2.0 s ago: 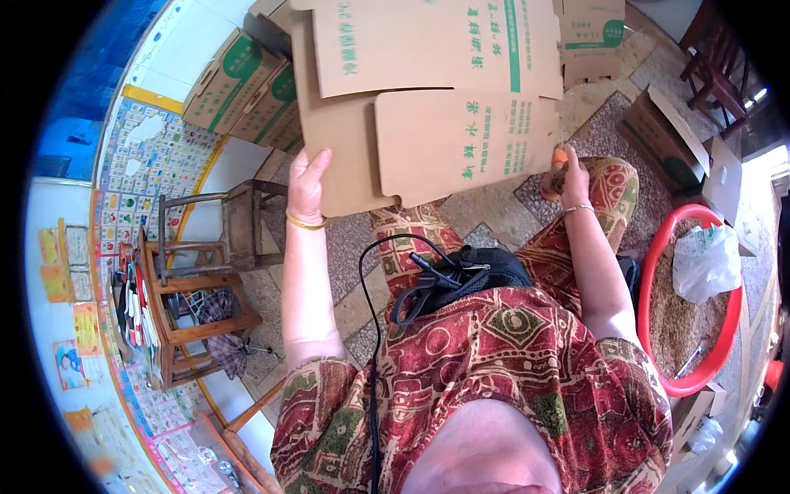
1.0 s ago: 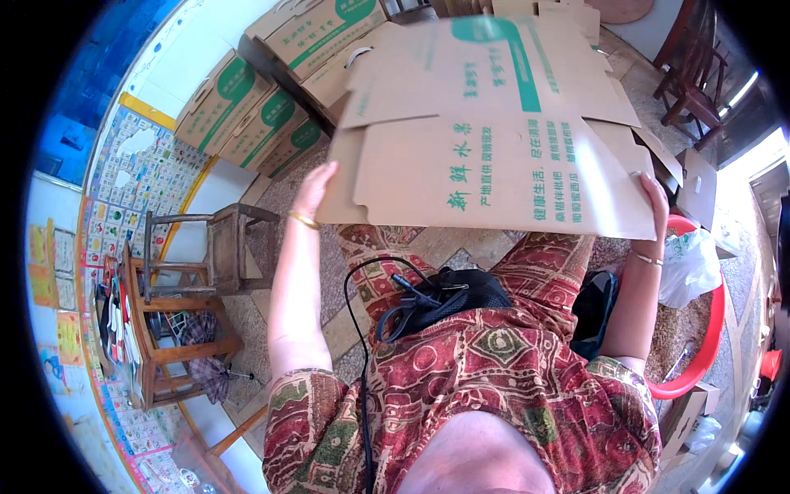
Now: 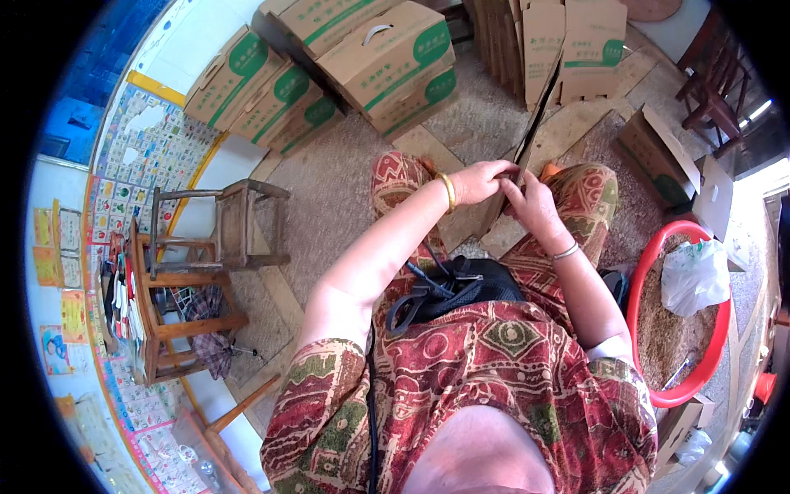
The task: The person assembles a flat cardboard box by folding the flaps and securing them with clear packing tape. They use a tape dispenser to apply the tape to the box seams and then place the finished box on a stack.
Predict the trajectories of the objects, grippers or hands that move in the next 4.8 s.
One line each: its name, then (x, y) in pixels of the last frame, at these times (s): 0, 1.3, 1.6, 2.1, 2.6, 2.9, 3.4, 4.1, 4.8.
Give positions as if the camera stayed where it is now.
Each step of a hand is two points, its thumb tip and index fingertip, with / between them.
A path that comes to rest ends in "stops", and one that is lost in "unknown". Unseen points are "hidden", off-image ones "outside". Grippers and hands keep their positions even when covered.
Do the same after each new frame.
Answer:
brown cardboard box with green print: (521, 154) (500, 147) (491, 150) (491, 169) (496, 169) (502, 166) (518, 167) (502, 154) (494, 142)
left hand: (505, 185)/(517, 167) (459, 178)/(450, 161) (439, 181)/(436, 167) (426, 196)/(418, 180) (424, 191)/(414, 174) (428, 194)/(423, 172) (464, 228)/(467, 185) (450, 197)/(447, 173) (442, 169)/(427, 141)
right hand: (502, 183)/(519, 173) (541, 192)/(542, 180) (502, 200)/(509, 187) (472, 213)/(493, 204) (456, 182)/(473, 175) (455, 182)/(469, 169) (460, 179)/(468, 170) (494, 204)/(485, 177) (483, 184)/(481, 163)

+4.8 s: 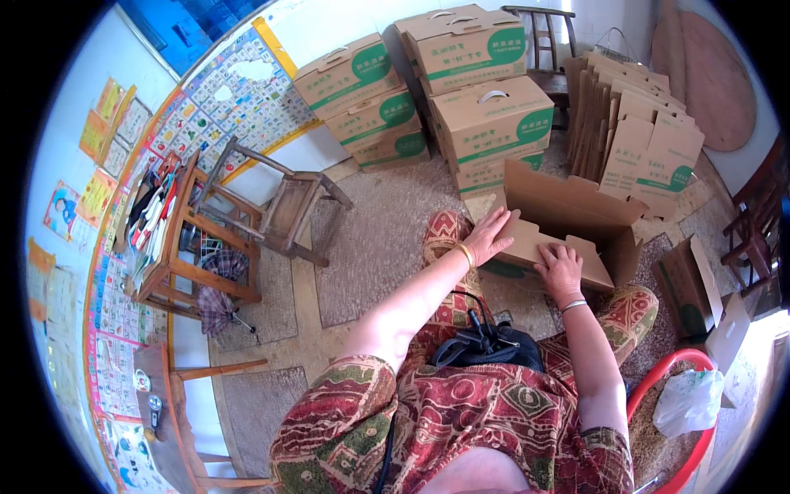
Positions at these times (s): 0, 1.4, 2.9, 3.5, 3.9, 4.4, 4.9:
brown cardboard box with green print: (562, 232) (556, 245) (565, 236) (556, 237) (553, 238) (543, 235) (548, 226)
left hand: (511, 240)/(506, 210) (514, 249)/(510, 213) (552, 230)/(565, 210) (541, 246)/(548, 222) (522, 206)/(515, 187) (502, 207)/(491, 162) (505, 216)/(496, 172)
right hand: (539, 266)/(543, 247) (533, 281)/(542, 256) (615, 281)/(628, 265) (614, 285)/(627, 269) (615, 288)/(628, 273) (609, 297)/(621, 278) (548, 268)/(547, 244)

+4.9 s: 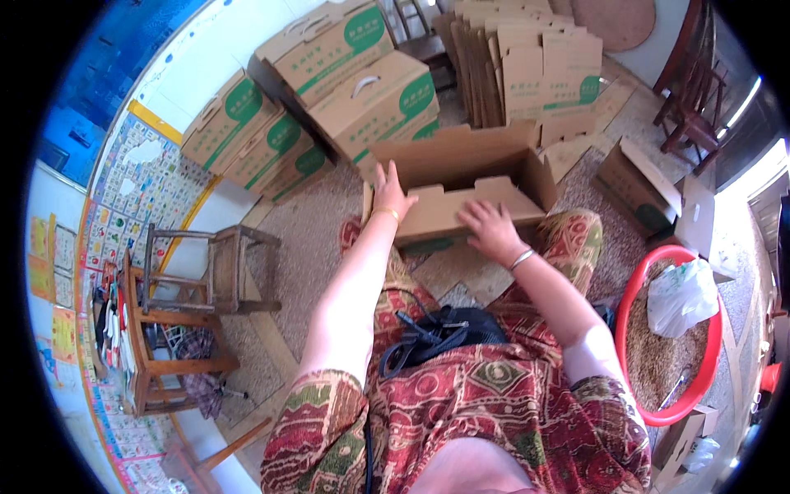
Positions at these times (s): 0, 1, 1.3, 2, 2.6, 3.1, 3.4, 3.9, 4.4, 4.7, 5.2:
brown cardboard box with green print: (459, 191) (467, 213) (471, 216) (467, 211) (464, 206) (460, 209) (466, 206) (467, 209) (468, 205) (467, 198) (462, 201)
left hand: (415, 198)/(389, 161) (385, 171)/(379, 175) (395, 191)/(392, 185) (405, 214)/(418, 197) (405, 215)/(418, 194) (404, 225)/(417, 201) (426, 224)/(435, 207) (384, 228)/(373, 210) (437, 250)/(422, 210) (432, 248)/(429, 205) (431, 248)/(428, 206)
right hand: (475, 232)/(464, 210) (485, 248)/(469, 232) (485, 247)/(469, 232) (491, 241)/(479, 224) (488, 236)/(480, 216) (478, 245)/(473, 209) (481, 241)/(477, 205) (484, 240)/(479, 206) (483, 239)/(477, 204) (490, 227)/(486, 202) (516, 228)/(523, 194)

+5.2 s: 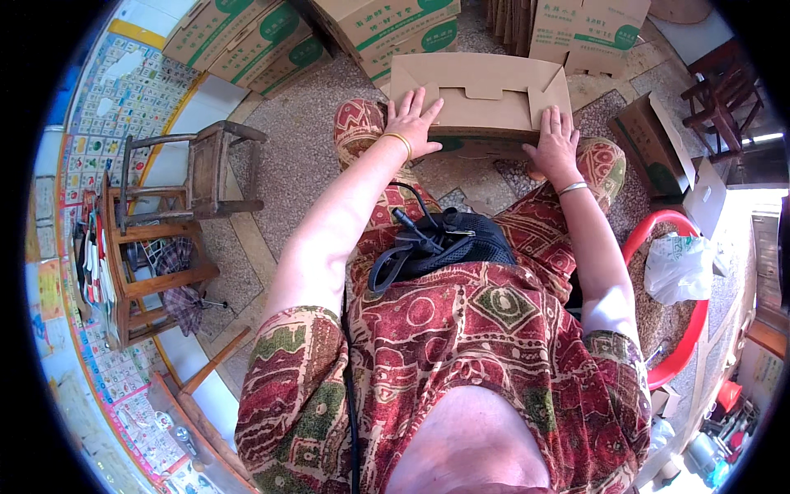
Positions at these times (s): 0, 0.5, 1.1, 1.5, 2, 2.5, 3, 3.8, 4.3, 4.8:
brown cardboard box with green print: (479, 101) (478, 99) (477, 115) (482, 120) (489, 126) (493, 121) (467, 110) (454, 133) (460, 132) (466, 130)
left hand: (436, 145)/(440, 99) (426, 125)/(434, 91) (423, 135)/(427, 92) (446, 131)/(434, 94) (486, 135)/(479, 94) (475, 117)/(470, 77) (454, 112)/(450, 74) (451, 127)/(450, 84) unknown
right hand: (534, 143)/(548, 110) (538, 141)/(538, 113) (533, 174)/(531, 147) (536, 178)/(533, 152) (537, 191)/(536, 165) (521, 195)/(520, 167) (484, 186)/(488, 162) (577, 246)/(576, 246) (536, 256)/(544, 260) (541, 264)/(547, 269)

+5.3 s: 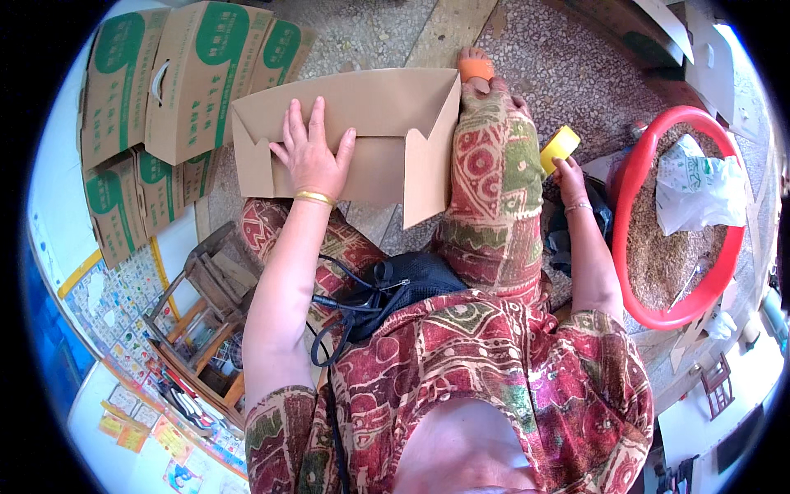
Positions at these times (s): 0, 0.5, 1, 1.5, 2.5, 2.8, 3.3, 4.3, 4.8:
brown cardboard box with green print: (352, 138) (343, 115) (337, 88) (320, 90) (322, 113) (294, 131) stops
tape dispenser with yellowish tape roll: (559, 148) (605, 138) (569, 99) (482, 97) (451, 172) (402, 238) (372, 231) (287, 145) (285, 134)
left hand: (351, 133)/(319, 100) (353, 108)/(323, 81) (350, 96)/(327, 74) (367, 129)/(345, 96) (339, 138)/(329, 114) (378, 231)/(387, 169) (419, 264)/(412, 158) (206, 239)/(223, 231) (222, 206)/(234, 186)
right hand: (556, 158)/(552, 157) (644, 145)/(634, 113) (663, 136)/(625, 102) (597, 104)/(535, 65) (566, 151)/(491, 99) (463, 256)/(433, 173) (424, 229)/(411, 180) (435, 188)/(413, 128) (376, 190)/(325, 154)

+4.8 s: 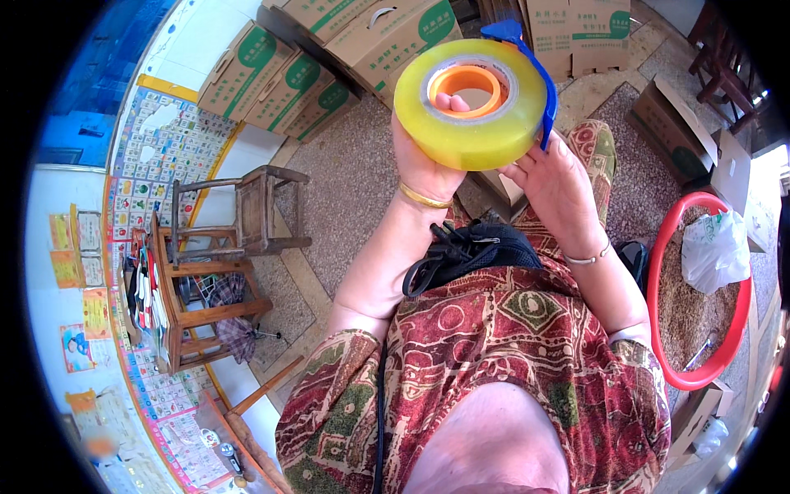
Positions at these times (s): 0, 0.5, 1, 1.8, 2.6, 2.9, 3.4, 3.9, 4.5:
tape dispenser with yellowish tape roll: (473, 101) (498, 112) (540, 150) (509, 147) (491, 138) (488, 149) (529, 149) (534, 183) (518, 198)
left hand: (412, 98)/(436, 92) (417, 101)/(475, 94) (502, 197)/(525, 157) (468, 123)/(487, 109) (424, 115)/(467, 106) (422, 124)/(463, 110) (514, 168)/(483, 98) (519, 189)/(511, 143) (500, 197)/(476, 167)
right hand: (560, 138)/(518, 116) (568, 131)/(525, 116) (591, 152)/(551, 131) (583, 137)/(555, 112) (554, 167)/(530, 112) (573, 146)/(537, 115) (597, 142)/(549, 120) (597, 150)/(539, 132) (574, 152)/(529, 147)

